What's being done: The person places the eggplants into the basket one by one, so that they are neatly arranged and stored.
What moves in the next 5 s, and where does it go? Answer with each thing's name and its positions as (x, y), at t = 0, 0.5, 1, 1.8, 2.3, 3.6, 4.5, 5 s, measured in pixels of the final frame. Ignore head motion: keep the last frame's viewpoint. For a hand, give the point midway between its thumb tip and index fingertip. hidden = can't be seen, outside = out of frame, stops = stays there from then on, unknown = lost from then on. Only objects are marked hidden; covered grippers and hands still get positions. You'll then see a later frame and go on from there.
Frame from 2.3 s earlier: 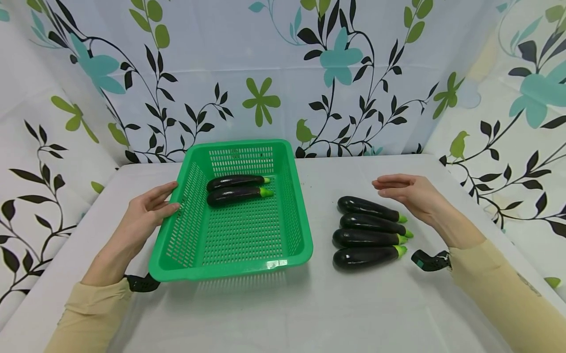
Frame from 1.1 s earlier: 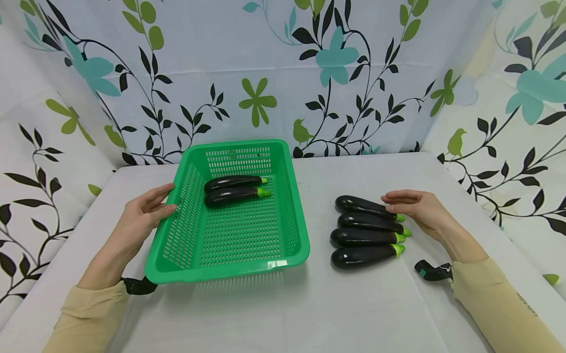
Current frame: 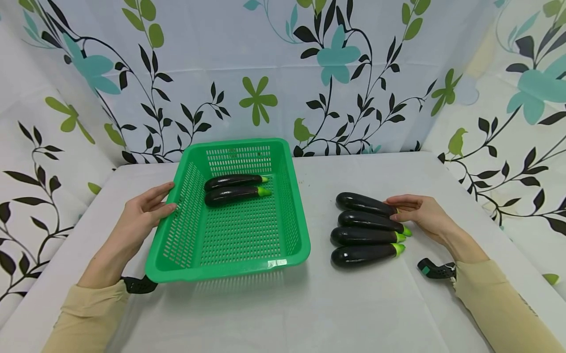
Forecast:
dark purple eggplant: (368, 205) (368, 204) (368, 204) (369, 199) (370, 196) (363, 189) (348, 178) (336, 170)
right hand: (383, 209) (383, 209) (383, 208) (385, 204) (385, 202) (380, 193) (367, 181) (354, 173)

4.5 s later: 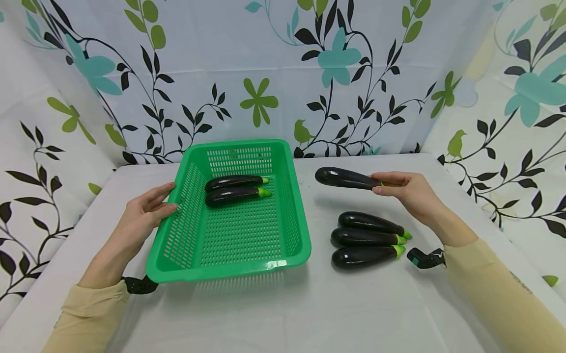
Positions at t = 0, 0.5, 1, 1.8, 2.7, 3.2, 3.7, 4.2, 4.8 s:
dark purple eggplant: (348, 179) (337, 171) (310, 169) (266, 164) (227, 164) (225, 177) (225, 189) (227, 197) (232, 201)
right hand: (367, 182) (355, 174) (330, 170) (290, 162) (246, 160) (241, 171) (241, 183) (243, 191) (244, 195)

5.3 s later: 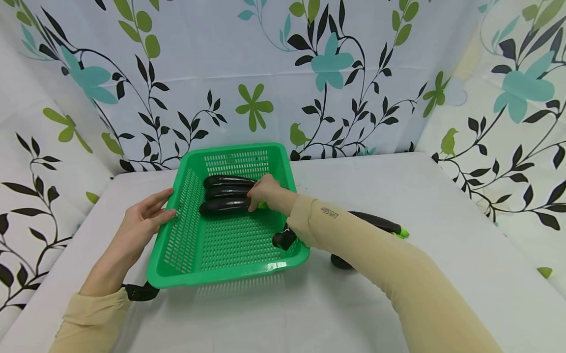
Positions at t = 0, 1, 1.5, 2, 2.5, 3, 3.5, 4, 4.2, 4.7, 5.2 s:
right hand: (243, 201) (242, 198) (240, 188) (236, 180) (245, 175) (264, 175) (288, 178) (321, 185) (334, 188) (358, 195) (373, 198)

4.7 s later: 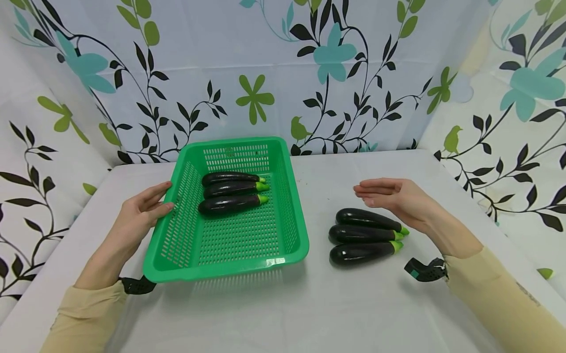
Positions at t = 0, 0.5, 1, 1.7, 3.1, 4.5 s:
dark purple eggplant: (371, 220) (371, 220) (371, 220) (371, 220) (370, 213) (372, 205)
right hand: (358, 191) (374, 195) (386, 204) (386, 214) (385, 217) (387, 209)

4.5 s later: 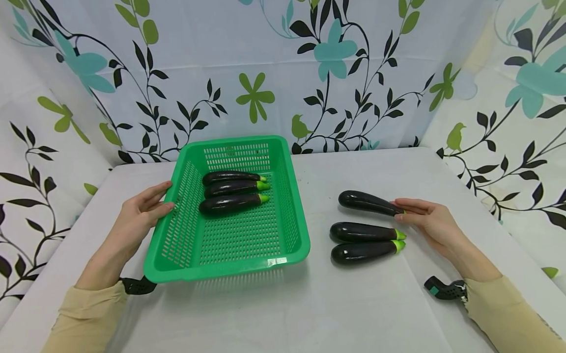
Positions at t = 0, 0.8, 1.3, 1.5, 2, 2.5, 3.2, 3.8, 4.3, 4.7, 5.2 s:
dark purple eggplant: (373, 204) (369, 187) (356, 177) (345, 173) (315, 171) (285, 170) (249, 167) (221, 158) (222, 168) (220, 182) (218, 186)
right hand: (389, 208) (386, 192) (376, 181) (366, 177) (337, 172) (308, 170) (275, 163) (246, 156) (241, 164) (237, 176) (236, 181)

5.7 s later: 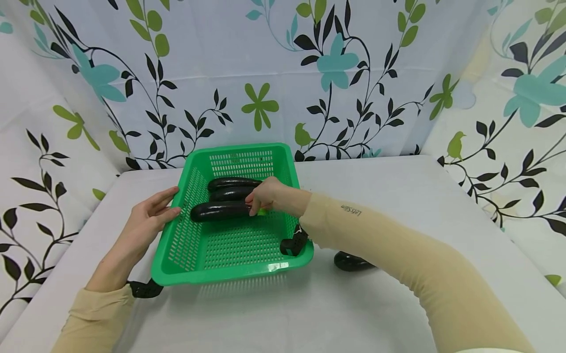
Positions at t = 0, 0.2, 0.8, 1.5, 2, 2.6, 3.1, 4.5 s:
dark purple eggplant: (227, 210) (228, 214) (233, 219) (232, 218) (233, 220) stops
right hand: (244, 205) (245, 211) (247, 212) (244, 215) (243, 217) (239, 211) (235, 200) (322, 186)

